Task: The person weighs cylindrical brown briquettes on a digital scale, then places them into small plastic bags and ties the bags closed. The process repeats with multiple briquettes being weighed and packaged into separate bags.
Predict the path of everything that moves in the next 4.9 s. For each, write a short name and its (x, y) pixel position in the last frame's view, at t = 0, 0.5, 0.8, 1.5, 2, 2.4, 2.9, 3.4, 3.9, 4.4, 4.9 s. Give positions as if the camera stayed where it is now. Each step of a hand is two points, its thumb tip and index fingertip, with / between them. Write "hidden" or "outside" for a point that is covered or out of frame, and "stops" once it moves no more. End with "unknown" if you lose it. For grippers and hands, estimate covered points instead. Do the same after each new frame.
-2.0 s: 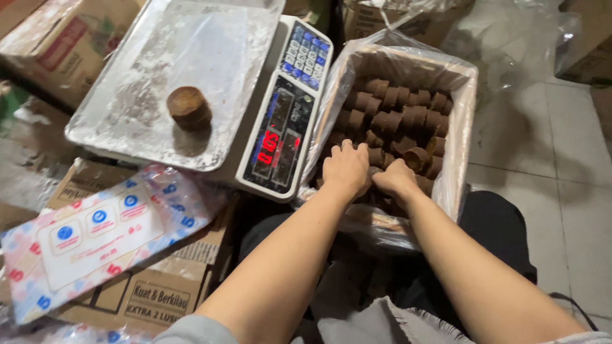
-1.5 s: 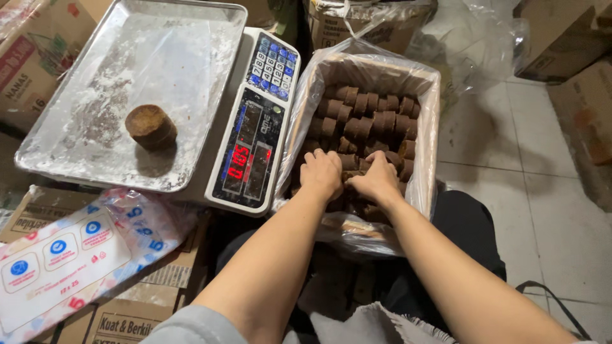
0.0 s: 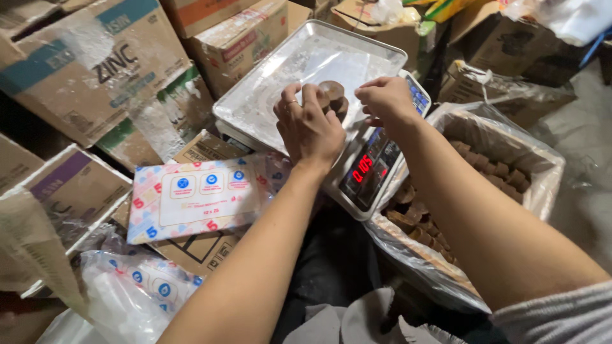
small brown briquette: hidden (318, 107) (318, 107) (318, 107) (318, 107) (318, 107) (297, 101) (288, 109) (290, 111) (289, 112) (298, 110)
round brown briquette: hidden hidden hidden hidden hidden (445, 170) (349, 87) (325, 101) (325, 101) (325, 101) (326, 96)
left hand: (332, 113)/(319, 94) (433, 200)/(435, 181) (420, 234)/(417, 222) (410, 226)/(407, 215) (422, 220)/(418, 202) (377, 121)/(376, 101) (314, 102)/(288, 93) (304, 109)/(279, 103) (306, 111)/(280, 105) (306, 110)/(281, 105) (314, 110)/(291, 102)
right hand: (357, 93)/(359, 93) (433, 201)/(433, 201) (431, 233)/(439, 227) (427, 229)/(426, 223) (425, 212)/(432, 200) (450, 168)/(459, 162) (360, 84)/(359, 89) (367, 91)/(366, 96) (376, 106)/(374, 108) (364, 102)/(362, 103) (349, 108)/(324, 72)

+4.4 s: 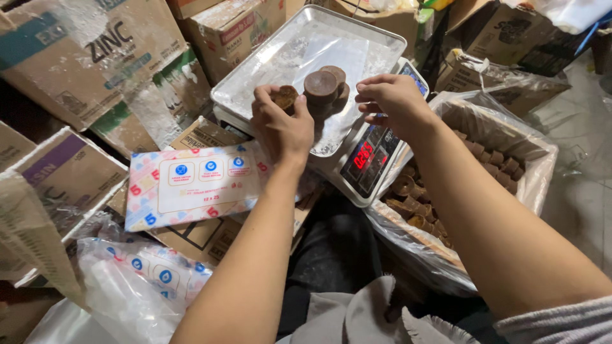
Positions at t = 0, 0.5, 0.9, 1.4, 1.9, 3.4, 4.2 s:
small brown briquette: (284, 97) (294, 96) (301, 89) (433, 168) (442, 191) hidden hidden
round brown briquette: (320, 86) (323, 81) (331, 81) (456, 185) (477, 202) hidden hidden
left hand: (302, 96)/(276, 90) (310, 96)/(286, 86) (322, 88)/(293, 79) (444, 181)/(435, 155) (436, 200)/(433, 179) (359, 152)/(353, 148) (274, 197)/(264, 179)
right hand: (361, 88)/(360, 89) (346, 95)/(320, 56) (330, 110)/(321, 66) (438, 187)/(461, 173) (478, 218)/(489, 209) (416, 128)/(411, 120) (308, 179)/(304, 168)

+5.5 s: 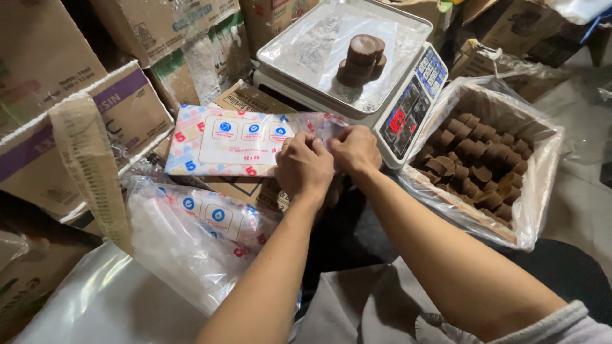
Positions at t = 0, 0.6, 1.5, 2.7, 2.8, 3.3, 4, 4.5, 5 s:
stack of two brown briquettes: (357, 71) (357, 71) (357, 71) (357, 71) (357, 71) (357, 71) (357, 63) (369, 59) (392, 115)
round brown briquette: (363, 49) (363, 49) (363, 49) (363, 49) (363, 49) (365, 46) (368, 42) (392, 41) (401, 95)
small clear plastic bag: (330, 134) (339, 140) (506, 141) (434, 165) (419, 169) (389, 158) (377, 163) (380, 158) (399, 170)
left hand: (319, 140)/(313, 145) (314, 142)/(310, 144) (566, 164)/(517, 163) (443, 136)/(454, 133) (419, 131)/(423, 128) (347, 121)/(357, 113) (337, 126)/(343, 118) (343, 122)/(354, 117) (379, 131)/(386, 119)
right hand: (330, 141)/(337, 143) (354, 138)/(357, 137) (548, 141)/(542, 138) (448, 157)/(448, 132) (442, 130)/(437, 112) (348, 80)/(379, 25) (347, 77)/(363, 37) (365, 70)/(393, 35) (384, 134)/(398, 81)

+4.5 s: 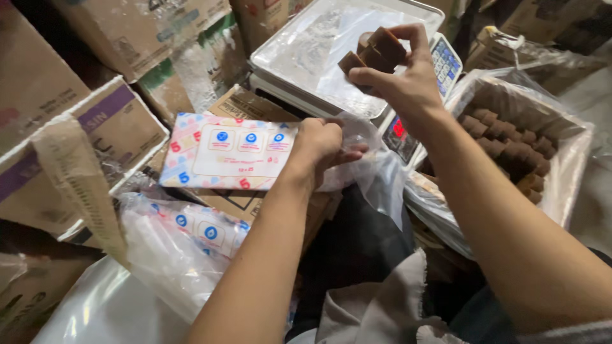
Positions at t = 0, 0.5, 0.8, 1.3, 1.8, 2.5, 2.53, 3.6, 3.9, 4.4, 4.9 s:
stack of two brown briquettes: (361, 65) (384, 128) (371, 138) (372, 136) hidden hidden hidden hidden hidden hidden hidden
stack of two brown briquettes: (366, 43) (366, 43) (366, 43) (366, 43) (366, 43) (366, 43) (366, 43) (368, 46) (347, 77) (425, 74) hidden
round brown briquette: (386, 45) (394, 107) (370, 120) (365, 113) (360, 121) (327, 124) (326, 126) hidden hidden hidden hidden
small clear plastic bag: (375, 172) (392, 188) (388, 192) (384, 186) (384, 182) (362, 173) (361, 174) (344, 154) (358, 163) (398, 147) (537, 148)
left hand: (335, 134)/(348, 127) (370, 146)/(380, 131) (373, 141)/(383, 122) (369, 136)/(383, 106) (367, 146)/(368, 106) (337, 120)/(328, 107) (334, 122)/(325, 107) (322, 126)/(312, 93) (342, 121)/(343, 89) (435, 104)/(432, 54) outside
right hand: (355, 79)/(386, 40) (373, 151)/(388, 94) (369, 150)/(370, 113) (374, 125)/(388, 85) (359, 127)/(378, 100) (366, 58)/(389, 28) (365, 58)/(387, 25) (353, 60)/(373, 24) (336, 94)/(342, 38) (426, 82)/(436, 58) (606, 87)/outside

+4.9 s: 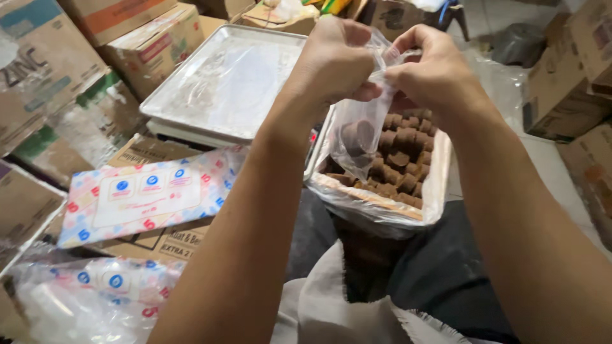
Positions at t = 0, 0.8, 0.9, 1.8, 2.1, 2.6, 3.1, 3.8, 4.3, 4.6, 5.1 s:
small clear plastic bag: (361, 129) (381, 151) (381, 137) (366, 148) (373, 132) (458, 111) (403, 99) (388, 159) (382, 171) (378, 173) (378, 175)
left hand: (372, 59)/(383, 50) (385, 107)/(387, 72) (371, 105)/(342, 61) (399, 108)/(392, 129) (393, 109)/(395, 109) (462, 47)/(456, 49) (390, 88)/(383, 97) (400, 138)/(398, 129) (379, 156)/(383, 151) (375, 151)/(359, 134) (368, 153)/(358, 137)
right hand: (384, 74)/(388, 59) (383, 141)/(378, 128) (399, 106)/(381, 104) (408, 101)/(398, 96) (416, 116)/(427, 124) (461, 58)/(447, 51) (385, 106)/(379, 112) (405, 125)/(403, 135) (383, 157)/(386, 153) (378, 159)/(383, 157) (384, 160)/(379, 159)

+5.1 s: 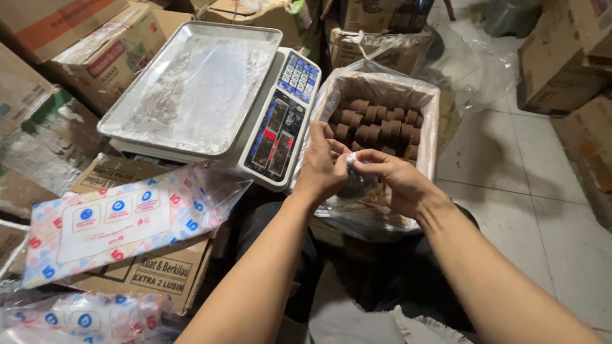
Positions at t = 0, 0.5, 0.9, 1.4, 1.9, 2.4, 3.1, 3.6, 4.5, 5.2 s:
small clear plastic bag: (355, 179) (356, 185) (350, 179) (354, 181) (366, 185) (385, 184) (401, 176) (510, 140) hidden hidden
left hand: (343, 155)/(330, 138) (361, 168)/(353, 167) (352, 152)/(347, 158) (351, 174)/(357, 150) (363, 170)/(365, 160) (379, 172)/(386, 150) (399, 155)/(409, 140) (461, 128)/(458, 103) (400, 152)/(396, 146) (231, 187)/(226, 178)
right hand: (359, 163)/(355, 160) (365, 176)/(365, 167) (357, 173)/(357, 165) (357, 166)/(362, 170) (366, 148)/(369, 162) (380, 147)/(383, 167) (407, 137)/(403, 161) (547, 96)/(551, 115) (439, 115)/(437, 113) (249, 181)/(255, 194)

